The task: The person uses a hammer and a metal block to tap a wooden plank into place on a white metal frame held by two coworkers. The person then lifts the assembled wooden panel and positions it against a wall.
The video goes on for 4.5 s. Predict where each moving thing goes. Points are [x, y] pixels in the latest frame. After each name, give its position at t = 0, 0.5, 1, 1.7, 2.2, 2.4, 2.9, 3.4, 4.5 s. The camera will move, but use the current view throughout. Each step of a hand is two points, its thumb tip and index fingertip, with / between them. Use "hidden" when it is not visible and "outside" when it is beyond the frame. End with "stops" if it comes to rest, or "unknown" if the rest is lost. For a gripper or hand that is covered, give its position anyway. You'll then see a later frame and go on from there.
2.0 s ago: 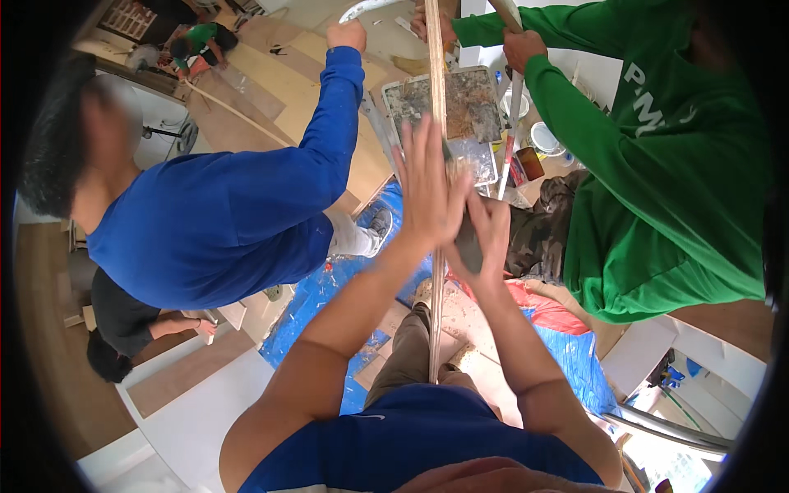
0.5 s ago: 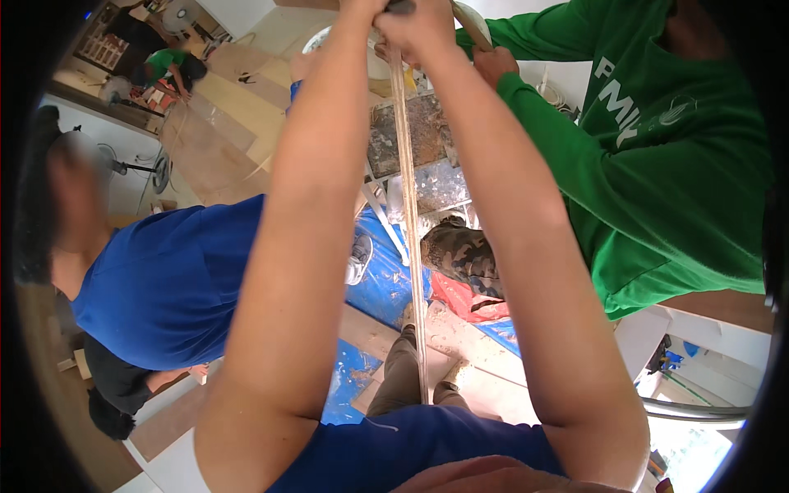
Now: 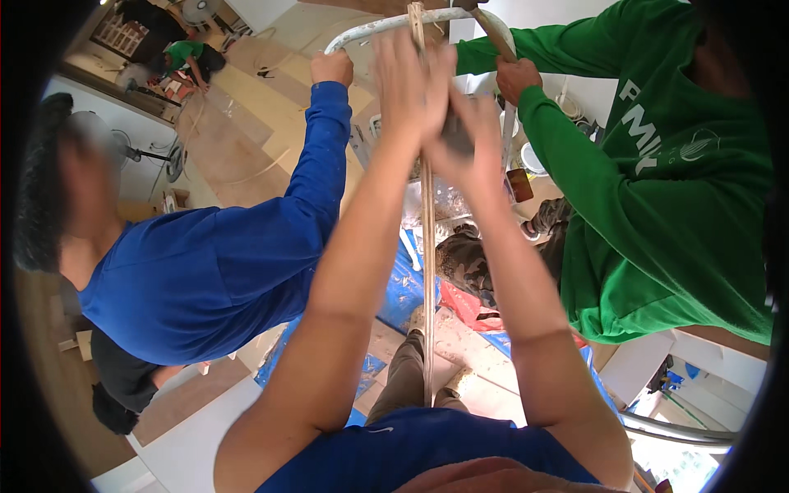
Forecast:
metal hand plane: [451, 121] [442, 174] [419, 25] [428, 27] [436, 42] outside [443, 137] [444, 91] [441, 277]
left hand: [447, 49]/[404, 26] [452, 105]/[405, 69] outside outside outside outside [445, 71]/[407, 43] [444, 30]/[412, 14] [444, 214]/[400, 170]
right hand: [418, 125]/[439, 76] [419, 176]/[439, 118] [399, 39]/[416, 2] [396, 41]/[414, 3] [401, 53]/[422, 15] [394, 12]/outside [419, 145]/[442, 92] [418, 105]/[436, 54] [429, 265]/[440, 231]

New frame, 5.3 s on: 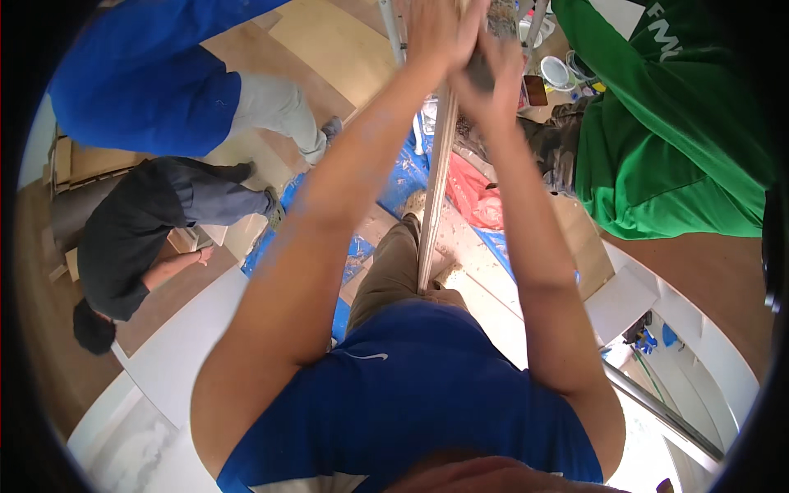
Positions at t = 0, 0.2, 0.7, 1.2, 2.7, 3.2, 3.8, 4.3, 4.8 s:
metal hand plane: [478, 59] [483, 63] [438, 255] [465, 169] [507, 321] [539, 407] [527, 437] [512, 436] [461, 365]
left hand: [487, 15]/outside [496, 11]/outside [452, 239]/[422, 200] [485, 127]/[455, 78] [496, 295]/[498, 284] [532, 409]/[551, 395] [512, 434]/[546, 425] [502, 424]/[517, 429] [442, 344]/[455, 332]
right hand: [456, 77]/[478, 41] [460, 72]/[487, 33] [424, 267]/[445, 239] [443, 174]/[470, 146] [497, 341]/[518, 316] [534, 425]/[533, 400] [530, 452]/[513, 437] [520, 445]/[492, 436] [475, 392]/[450, 370]

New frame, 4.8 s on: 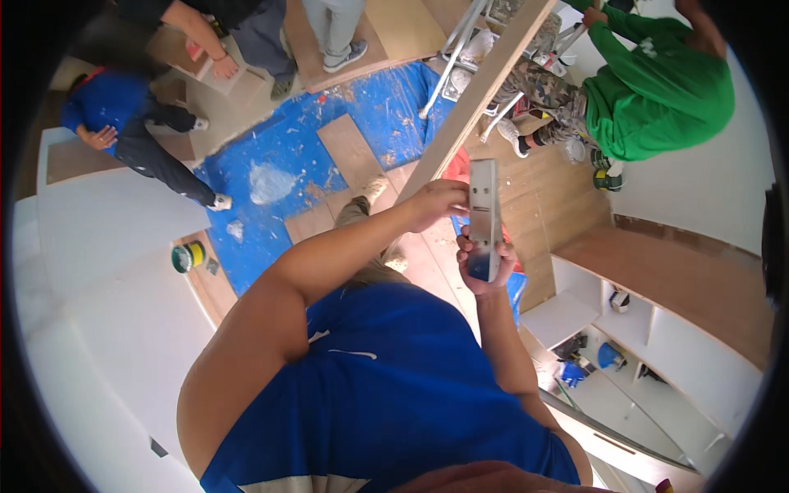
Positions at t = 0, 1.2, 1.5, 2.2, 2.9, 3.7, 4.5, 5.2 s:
metal hand plane: [485, 219] [465, 183] [459, 172] [477, 124] [478, 120] [492, 97] [463, 104] [483, 128]
left hand: [466, 194]/[477, 191] [443, 190]/[440, 160] [482, 138]/[475, 103] [489, 94]/[482, 70] [493, 95]/[487, 70] [505, 78]/[498, 52] [484, 86]/[472, 56] [495, 127]/[488, 93]
right hand: [504, 246]/[476, 218] [444, 196]/[474, 177] [442, 184]/[473, 163] [457, 130]/[486, 108] [458, 127]/[488, 109] [469, 110]/[502, 90] [447, 119]/[483, 97] [467, 145]/[489, 128]

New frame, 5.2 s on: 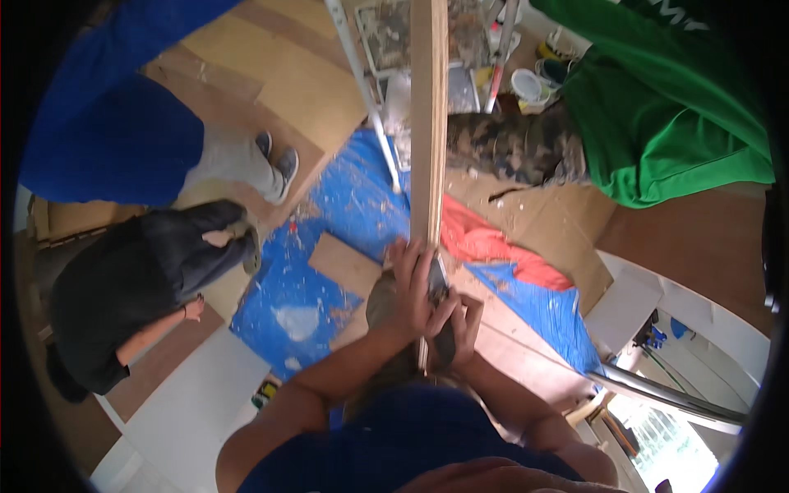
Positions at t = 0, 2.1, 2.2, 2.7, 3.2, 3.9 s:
metal hand plane: [440, 302] [443, 13] [442, 48] outside outside outside
left hand: [453, 302]/[425, 250] outside outside outside unknown
right hand: [433, 313]/[449, 290] [421, 32]/outside [420, 72]/[453, 16] outside outside outside

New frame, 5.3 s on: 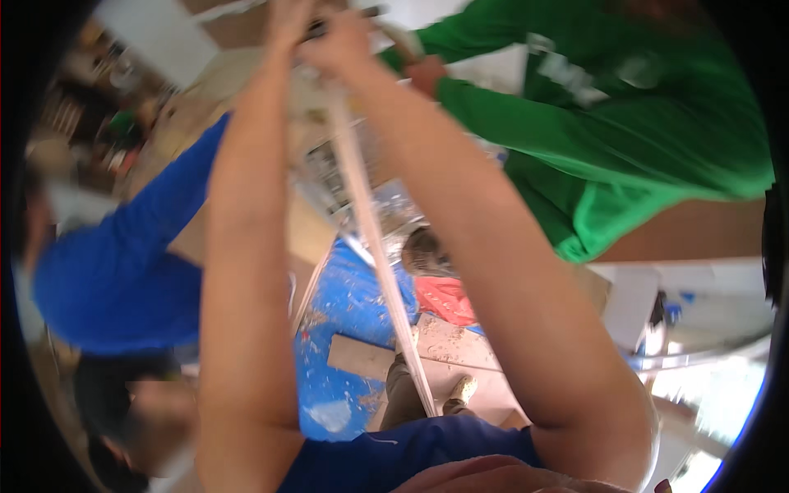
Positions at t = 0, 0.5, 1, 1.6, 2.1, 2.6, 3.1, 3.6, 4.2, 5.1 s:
metal hand plane: [314, 30] [336, 171] [317, 84] [318, 72] [318, 77] [432, 322] [423, 315] [379, 214] [364, 165] [545, 413]
long plywood plank: [374, 234] [374, 234] [374, 234] [374, 234] [374, 234] [374, 234] [374, 234] [374, 234] [374, 234] [408, 340]
left hand: [302, 3]/outside [315, 125]/[299, 98] [300, 52]/[285, 39] [312, 37]/[294, 27] [325, 50]/[300, 33] [447, 304]/[408, 262] [429, 292]/[385, 252] [386, 185]/[343, 139] [337, 116]/[315, 108] [422, 395]/[408, 376]
right hand: [289, 62]/[309, 32] [333, 198]/[348, 144] [307, 112]/[323, 61] [312, 95]/[327, 47] [317, 115]/[333, 60] [420, 333]/[434, 299] [413, 329]/[430, 290] [370, 236]/[382, 189] [339, 191]/[357, 150] [545, 416]/[543, 416]

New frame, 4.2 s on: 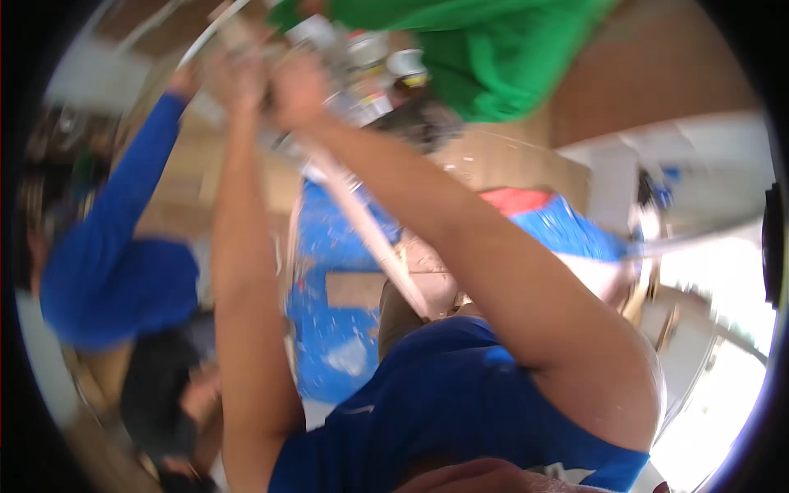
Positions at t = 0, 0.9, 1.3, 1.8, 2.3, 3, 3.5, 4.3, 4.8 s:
metal hand plane: [269, 92] [534, 295] [543, 319] [556, 293] [547, 222] [524, 209] [503, 250] [661, 177] hidden
long plywood plank: [351, 203] [362, 243] [382, 251] [359, 222] [378, 261] [394, 280] [392, 278] [336, 230] [423, 249]
left hand: [235, 63]/[218, 65] [400, 300]/[382, 285] [423, 295]/[391, 286] [427, 285]/[405, 275] [421, 298]/[401, 293] [416, 309]/[396, 301] [415, 310]/[396, 302] [394, 293]/[356, 298] [460, 303]/[429, 306]
right hand: [253, 121]/[259, 83] [535, 299]/[532, 298] [541, 328]/[540, 324] [557, 312]/[559, 296] [562, 233]/[554, 211] [538, 214]/[522, 211] [519, 254]/[504, 247] [661, 179]/[659, 182] [661, 107]/[662, 112]

